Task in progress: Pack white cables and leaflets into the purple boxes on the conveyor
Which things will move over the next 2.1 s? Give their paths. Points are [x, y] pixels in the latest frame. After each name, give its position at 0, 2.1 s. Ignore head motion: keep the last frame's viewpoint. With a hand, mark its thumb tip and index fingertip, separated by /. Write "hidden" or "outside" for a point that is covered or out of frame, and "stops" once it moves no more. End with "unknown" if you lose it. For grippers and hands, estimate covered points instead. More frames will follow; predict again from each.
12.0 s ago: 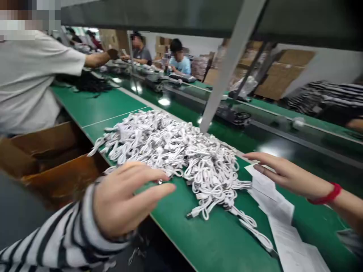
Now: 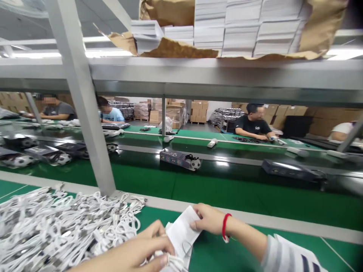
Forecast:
long purple product box: [179, 159] [199, 162]
left hand: [166, 255]/[171, 266] [184, 163]/[185, 156]

